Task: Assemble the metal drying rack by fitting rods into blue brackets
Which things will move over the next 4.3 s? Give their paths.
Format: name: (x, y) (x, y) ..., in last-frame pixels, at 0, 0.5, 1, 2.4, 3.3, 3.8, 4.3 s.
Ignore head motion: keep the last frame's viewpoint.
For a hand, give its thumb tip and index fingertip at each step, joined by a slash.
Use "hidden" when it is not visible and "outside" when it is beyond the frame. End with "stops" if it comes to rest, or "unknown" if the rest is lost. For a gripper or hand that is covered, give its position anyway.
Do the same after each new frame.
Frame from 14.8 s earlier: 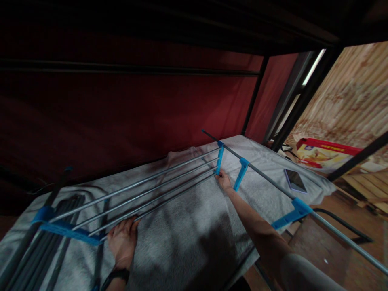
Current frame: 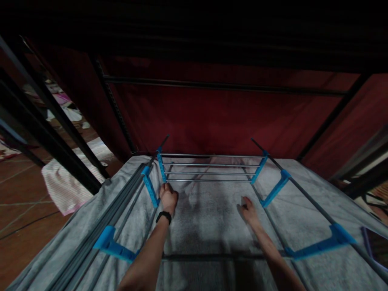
thin gray metal rod: hidden hidden hidden hidden hidden (158, 174) (199, 174)
left hand: (174, 192)/(168, 183) (174, 212)/(174, 206) (188, 214)/(191, 207) unknown
right hand: (241, 206)/(242, 198) (245, 243)/(238, 229) (235, 233)/(229, 221) (233, 234)/(228, 222) (232, 235)/(228, 222) stops

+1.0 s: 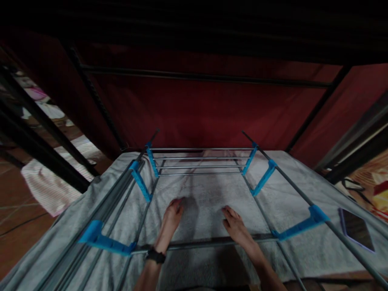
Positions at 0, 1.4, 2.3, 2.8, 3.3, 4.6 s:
thin gray metal rod: hidden hidden hidden (147, 168) (189, 168) (196, 201)

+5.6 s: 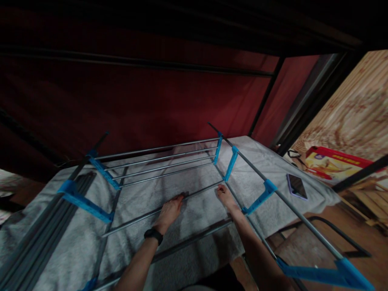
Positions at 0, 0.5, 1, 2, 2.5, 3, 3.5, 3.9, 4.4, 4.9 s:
thin gray metal rod: (170, 205) (170, 204) (170, 204) (177, 198) stops
left hand: (180, 203)/(184, 198) (181, 202)/(185, 197) (181, 202)/(186, 196) (176, 204)/(184, 194) (162, 210)/(171, 199) (162, 210)/(171, 200) (153, 212)/(161, 200) (121, 225)/(114, 223) (112, 230)/(111, 223) (112, 228)/(110, 223)

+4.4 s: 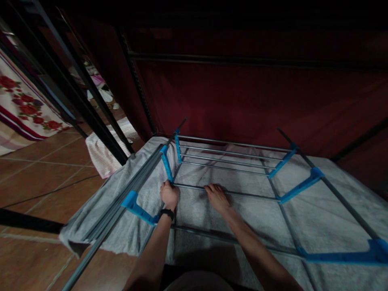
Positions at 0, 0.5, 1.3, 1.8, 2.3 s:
right hand: (209, 194)/(203, 189) (209, 193)/(197, 187) (184, 189)/(178, 186) (180, 188)/(177, 185) (181, 188)/(178, 187)

